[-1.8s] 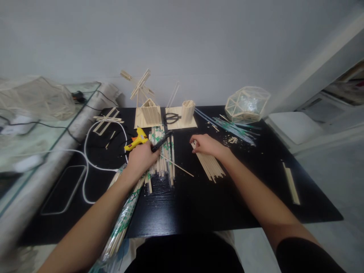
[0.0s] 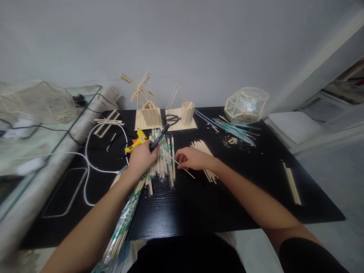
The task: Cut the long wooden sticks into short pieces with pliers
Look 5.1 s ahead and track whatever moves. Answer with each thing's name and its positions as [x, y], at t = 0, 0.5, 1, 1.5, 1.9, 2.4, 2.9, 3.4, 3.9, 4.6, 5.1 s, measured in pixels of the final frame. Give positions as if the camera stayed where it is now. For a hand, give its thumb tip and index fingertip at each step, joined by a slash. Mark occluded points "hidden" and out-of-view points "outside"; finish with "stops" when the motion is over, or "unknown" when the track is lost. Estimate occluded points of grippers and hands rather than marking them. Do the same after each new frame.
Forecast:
black cutting pliers: [158, 139] [155, 132] [147, 131] [165, 138] [161, 138] [169, 141] [169, 140] [169, 141] [171, 145] [170, 145] [166, 144]
long wooden stick: [180, 165] [180, 164] [179, 153] [191, 131] [185, 130] [187, 139] [190, 146] [194, 153] [197, 159] [197, 158] [208, 119]
left hand: [159, 145]/[154, 148] [162, 143]/[156, 151] [157, 139]/[156, 146] [170, 149]/[163, 156] [164, 144]/[161, 143] [169, 149]/[163, 146] [167, 147]/[162, 149] [168, 146]/[161, 153] [172, 149]/[162, 156] [172, 150]/[160, 156] [169, 147]/[157, 157]
right hand: [179, 168]/[175, 165] [174, 153]/[176, 160] [175, 155]/[173, 151] [197, 115]/[194, 121] [183, 130]/[177, 132] [177, 139]/[178, 140] [177, 138]/[177, 141] [176, 137]/[178, 142] [180, 145]/[177, 139] [179, 145]/[180, 142] [203, 117]/[204, 118]

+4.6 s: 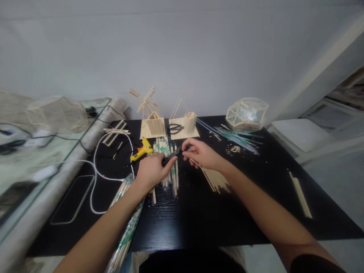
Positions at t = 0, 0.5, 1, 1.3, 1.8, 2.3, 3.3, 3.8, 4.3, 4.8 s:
long wooden stick: [200, 167] [210, 129] [248, 139] [222, 143] [202, 178] [196, 178] [199, 178] [180, 185] [182, 188] [183, 198]
long wooden stick: hidden hidden hidden hidden hidden hidden hidden [197, 170] [185, 188] [185, 197]
right hand: [183, 154]/[184, 151] [205, 127]/[207, 128] [249, 111]/[251, 111] [221, 122]/[222, 119] [191, 158]/[194, 151] [193, 166]/[196, 157] [191, 170]/[190, 170] [190, 161]/[189, 162] [180, 170]/[179, 171] [188, 190]/[186, 190]

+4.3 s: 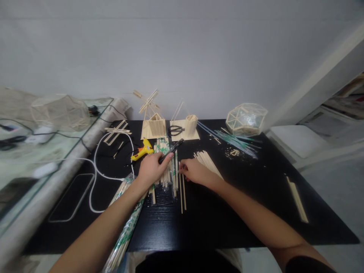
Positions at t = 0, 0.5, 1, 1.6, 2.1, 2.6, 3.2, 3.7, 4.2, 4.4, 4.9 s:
black cutting pliers: [171, 149] [171, 151] [170, 149] [169, 149] [138, 127] [180, 133] [176, 139] [175, 139] [174, 140] [175, 140] [176, 138]
long wooden stick: [181, 190] [182, 199] [177, 196] [177, 215] [190, 164] [184, 153] [179, 155] [179, 156] stops
long wooden stick: [184, 190] [184, 199] [182, 199] [183, 217] [190, 159] [187, 153] [181, 156] [181, 157] stops
left hand: [172, 154]/[162, 165] [172, 155]/[162, 166] [171, 153]/[162, 165] [170, 153]/[160, 165] [156, 138]/[154, 144] [187, 146]/[183, 146] [183, 152]/[180, 152] stops
right hand: [180, 172]/[179, 172] [187, 192]/[185, 192] [185, 191]/[182, 197] [184, 208]/[184, 213] [184, 164]/[180, 158] [180, 158]/[181, 158] [178, 164]/[181, 167] [177, 166]/[180, 167] [177, 166]/[179, 168] [177, 166]/[177, 166] [182, 155]/[176, 155]

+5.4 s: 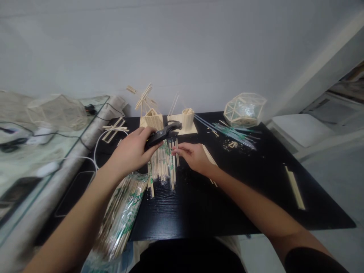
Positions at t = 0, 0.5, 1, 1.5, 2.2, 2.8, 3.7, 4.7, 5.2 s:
black cutting pliers: [163, 134] [167, 143] [168, 143] [168, 143] [170, 143] [168, 138] [174, 146] stops
long wooden stick: [177, 152] [177, 154] [177, 154] [177, 155] [176, 156] [183, 157] [198, 158] [190, 149] [195, 161]
long wooden stick: [178, 153] [179, 154] [178, 155] [178, 156] [178, 156] [185, 160] [191, 171] stops
left hand: [161, 143]/[157, 136] [165, 151]/[159, 139] [166, 150]/[158, 140] [165, 150]/[159, 141] [166, 149]/[157, 142] [166, 142]/[156, 142] [171, 149]/[171, 161] [170, 151]/[165, 160] [169, 153]/[164, 158]
right hand: [176, 149]/[172, 152] [175, 150]/[171, 152] [175, 151]/[170, 151] [176, 152]/[171, 153] [176, 151]/[171, 153] [178, 155]/[178, 155] [183, 145]/[188, 152] [180, 144]/[182, 148] [179, 145]/[179, 151]

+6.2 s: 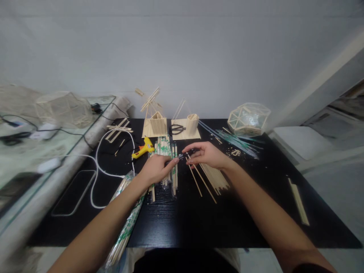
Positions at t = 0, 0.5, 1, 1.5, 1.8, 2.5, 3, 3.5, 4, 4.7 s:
black cutting pliers: [179, 158] [173, 150] [173, 150] [173, 150] [171, 148] [165, 142] stops
long wooden stick: [201, 178] [204, 171] [200, 174] [197, 174] [197, 174] [197, 174] [197, 174] [200, 183] [202, 174] hidden
long wooden stick: [194, 177] [194, 177] [194, 177] [194, 177] [194, 177] hidden hidden [198, 188] [200, 176] hidden
left hand: [178, 159]/[168, 170] [172, 153]/[164, 165] [172, 153]/[163, 165] [172, 153]/[163, 166] [169, 150]/[162, 164] [164, 146]/[161, 159] stops
right hand: [187, 163]/[183, 153] [193, 158]/[189, 146] [190, 156]/[188, 151] [248, 121]/[246, 118] [246, 123]/[246, 120] [171, 176]/[167, 167] [176, 175]/[171, 166] [185, 171]/[182, 167] [198, 165]/[205, 156] [202, 169]/[206, 153]

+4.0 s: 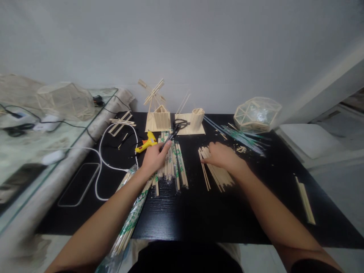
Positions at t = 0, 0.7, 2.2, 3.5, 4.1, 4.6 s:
black cutting pliers: [170, 137] [170, 137] [172, 138] [172, 140] [190, 136] [203, 135]
bunch of bare wooden sticks: [217, 169] [217, 168] [214, 159] [216, 144] [228, 148] [230, 150]
left hand: [170, 142]/[165, 155] [170, 142]/[165, 155] [171, 143]/[167, 156] [173, 144]/[166, 156] [192, 145]/[175, 144] [203, 145]/[185, 138]
right hand: [202, 161]/[209, 151] [206, 165]/[211, 149] [212, 154]/[210, 150] [206, 131]/[213, 146] [200, 136]/[206, 151] [197, 139]/[204, 148]

